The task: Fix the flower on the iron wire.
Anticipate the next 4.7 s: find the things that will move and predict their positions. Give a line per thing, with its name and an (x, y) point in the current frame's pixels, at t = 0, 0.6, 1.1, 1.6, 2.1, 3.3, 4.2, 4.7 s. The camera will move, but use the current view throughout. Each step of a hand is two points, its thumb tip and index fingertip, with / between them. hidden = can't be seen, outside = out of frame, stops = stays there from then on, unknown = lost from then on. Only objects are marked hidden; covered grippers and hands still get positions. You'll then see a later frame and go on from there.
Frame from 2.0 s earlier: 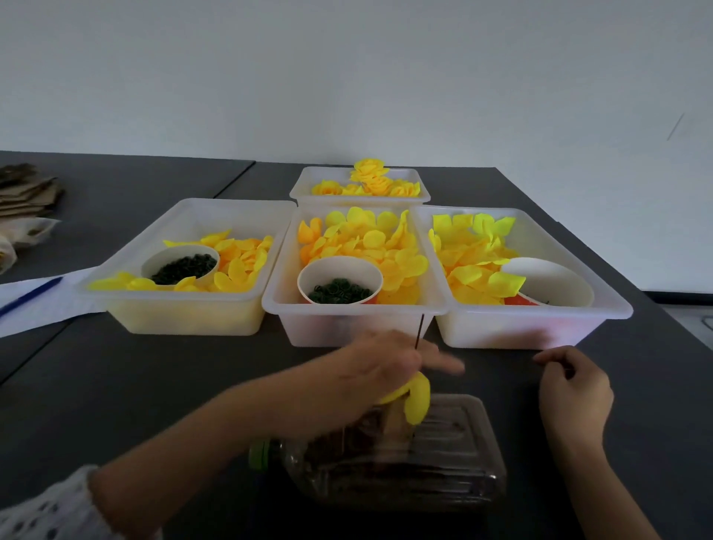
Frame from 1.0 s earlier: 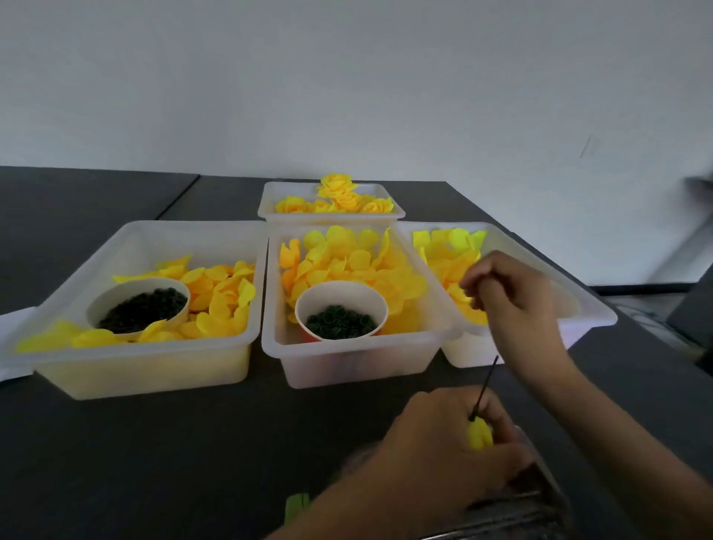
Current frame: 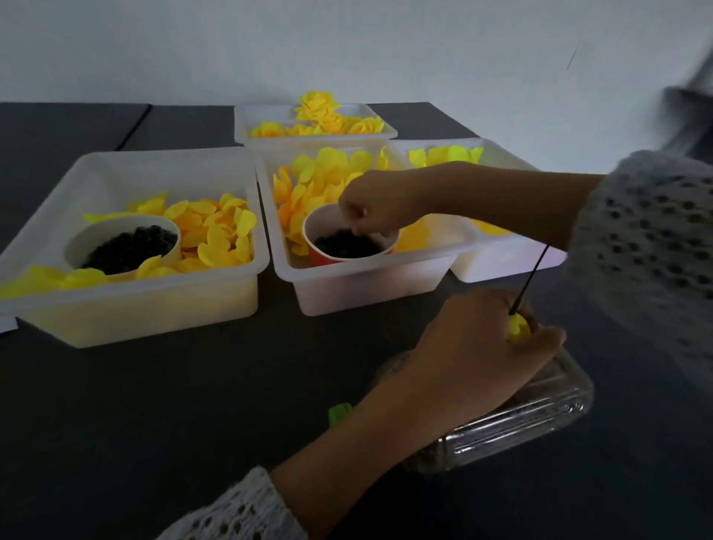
small green plastic flower spacer: hidden (590, 226) (564, 231) (558, 243) (556, 249) (524, 312) (507, 323) (515, 319)
left hand: (565, 326)/(533, 346) (562, 325)/(537, 347) (556, 324)/(537, 347) (557, 326)/(534, 345) (557, 325)/(536, 345) (564, 344)/(554, 352) (555, 339)/(542, 341) (554, 349)/(519, 322)
right hand: (361, 225)/(362, 228) (576, 207)/(567, 243) (555, 209)/(535, 242) (543, 225)/(526, 262) (543, 231)/(517, 270) (508, 310)/(526, 312) (494, 326)/(509, 324) (432, 227)/(406, 191)

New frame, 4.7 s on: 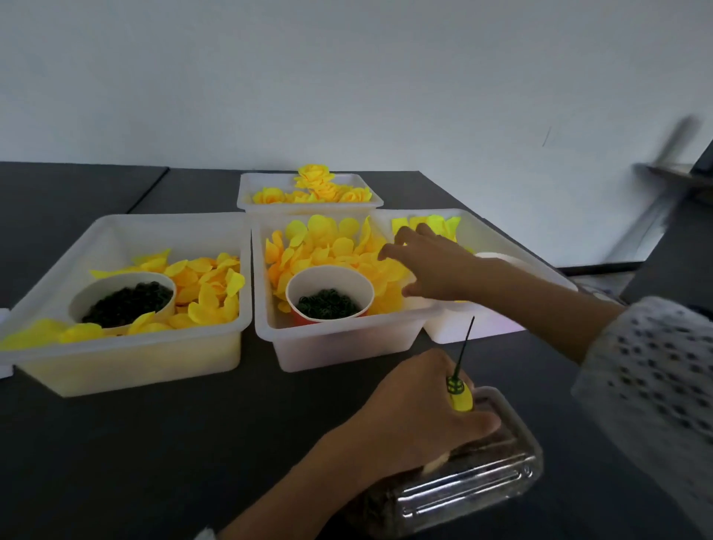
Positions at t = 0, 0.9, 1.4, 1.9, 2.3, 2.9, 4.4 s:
yellow rounded petal layer: hidden (456, 248) (471, 319) (473, 328) (451, 382) (447, 406) (447, 406)
left hand: (499, 413)/(472, 385) (436, 269)/(456, 287) (455, 330)/(462, 339) (456, 324)/(457, 341) (438, 385)/(439, 399) (403, 361)/(401, 402) (455, 319)/(433, 357)
right hand: (405, 291)/(383, 258) (484, 242)/(460, 253) (509, 292)/(505, 308) (505, 302)/(502, 319) (476, 362)/(488, 390) (414, 251)/(408, 249) (485, 274)/(449, 297)

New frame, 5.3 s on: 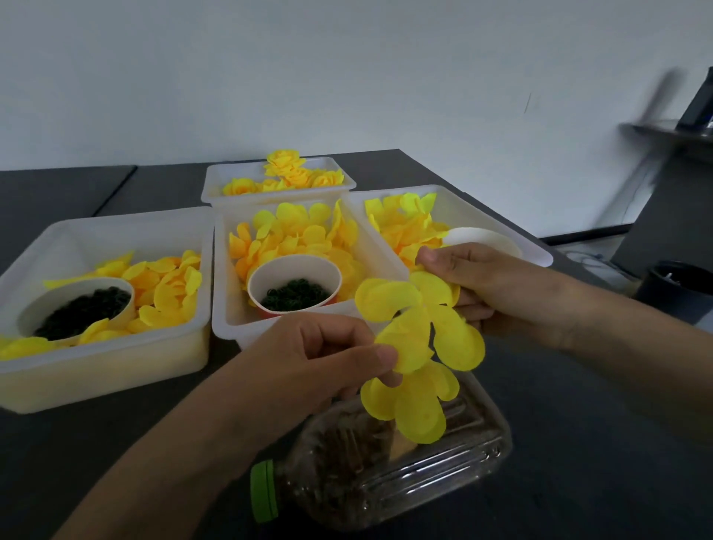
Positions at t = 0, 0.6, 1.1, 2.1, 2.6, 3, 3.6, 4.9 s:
yellow rounded petal layer: (423, 317) (429, 319) (428, 323) (458, 300) (486, 310) (453, 312) (426, 308) (436, 317)
left hand: (403, 356)/(385, 390) (403, 356)/(404, 387) (402, 366)/(407, 410) (438, 337)/(450, 394) (466, 359)/(471, 406) (421, 355)/(434, 410) (388, 348)/(407, 391) (390, 351)/(379, 399)
right hand: (418, 251)/(458, 281) (428, 266)/(462, 300) (420, 262)/(455, 291) (463, 233)/(427, 278) (487, 229)/(489, 281) (456, 254)/(472, 298) (433, 260)/(429, 295) (460, 252)/(490, 296)

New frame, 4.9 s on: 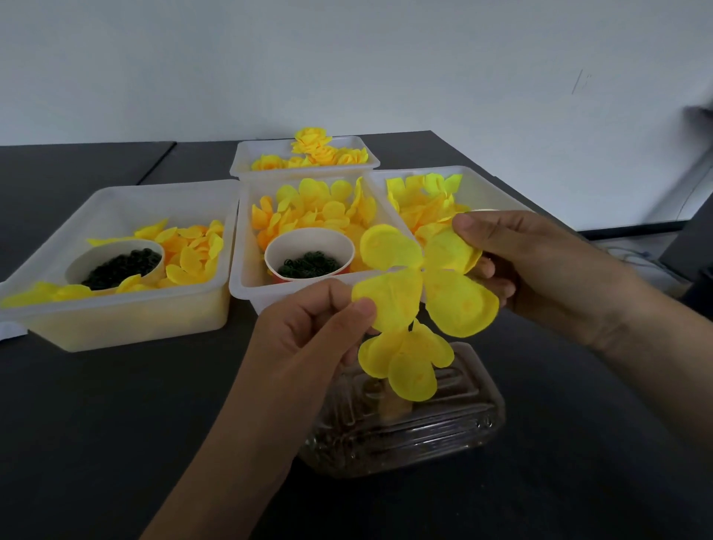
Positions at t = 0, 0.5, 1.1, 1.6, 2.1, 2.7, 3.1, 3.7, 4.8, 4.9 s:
yellow rounded petal layer: (424, 278) (429, 279) (415, 304) (409, 351) (415, 360) stops
yellow pointed petal layer: hidden hidden hidden hidden hidden (461, 212) (411, 224) (413, 269) (420, 302) (421, 296)
left hand: (376, 307)/(361, 348) (376, 307)/(364, 352) (394, 321)/(373, 372) (385, 371)/(369, 397) (362, 354)/(370, 386) (304, 308)/(319, 329) (410, 251)/(445, 260) (408, 284)/(423, 271) (356, 253)/(391, 283) (372, 267)/(391, 312)
right hand: (458, 220)/(483, 264) (453, 223)/(472, 265) (434, 250)/(460, 284) (418, 294)/(451, 326) (441, 257)/(448, 296) (485, 208)/(492, 207) (443, 245)/(449, 229) (440, 216)/(437, 264) (456, 266)/(475, 299) (460, 268)/(479, 299)

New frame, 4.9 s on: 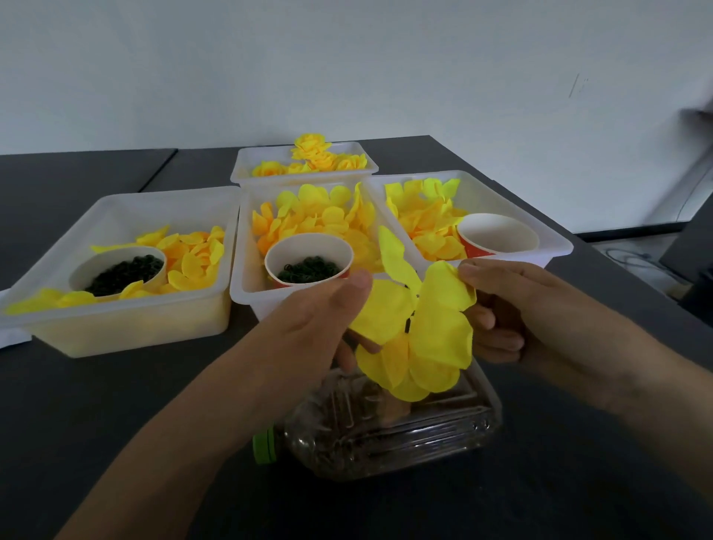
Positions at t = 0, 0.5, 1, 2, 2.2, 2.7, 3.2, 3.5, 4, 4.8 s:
yellow pointed petal layer: (417, 301) (407, 270) (410, 293) (415, 284) (412, 304) (408, 343) (407, 358) stops
left hand: (369, 273)/(388, 316) (367, 267)/(384, 306) (384, 280)/(398, 294) (346, 253)/(344, 304) (354, 267)/(369, 316) (369, 329)/(381, 366) (314, 278)/(333, 335) (319, 284)/(333, 334) (306, 288)/(317, 324) (331, 351)/(345, 385)
right hand: (455, 272)/(474, 303) (461, 279)/(474, 312) (459, 282)/(474, 313) (465, 285)/(474, 315) (455, 296)/(486, 331) (438, 339)/(464, 375) (440, 239)/(433, 222) (428, 253)/(421, 231) (426, 230)/(428, 222) (442, 263)/(442, 254)

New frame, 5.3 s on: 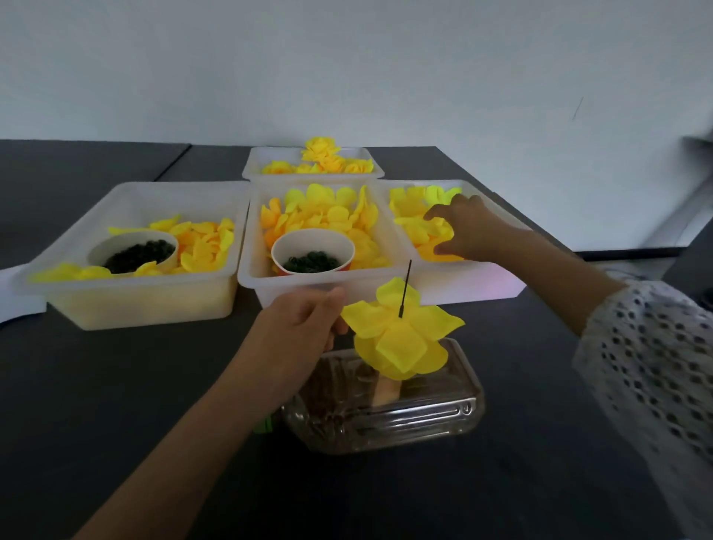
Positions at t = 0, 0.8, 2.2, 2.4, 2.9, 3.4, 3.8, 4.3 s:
yellow pointed petal layer with dark specks: hidden (428, 193) (421, 281) (435, 296) (453, 331) (473, 393) (451, 377) (414, 241)
left hand: (337, 286)/(350, 325) (362, 227)/(361, 245) (388, 292)/(418, 278) (401, 306)/(426, 270) (428, 336)/(451, 305) (449, 382)/(448, 391) (433, 369)/(425, 384) (372, 242)/(362, 285)
right hand: (436, 249)/(429, 217) (421, 200)/(409, 205) (487, 311)/(391, 273) (448, 344)/(413, 336) (621, 334)/(387, 337) (460, 351)/(427, 358) (495, 358)/(515, 427) (461, 182)/(474, 245)

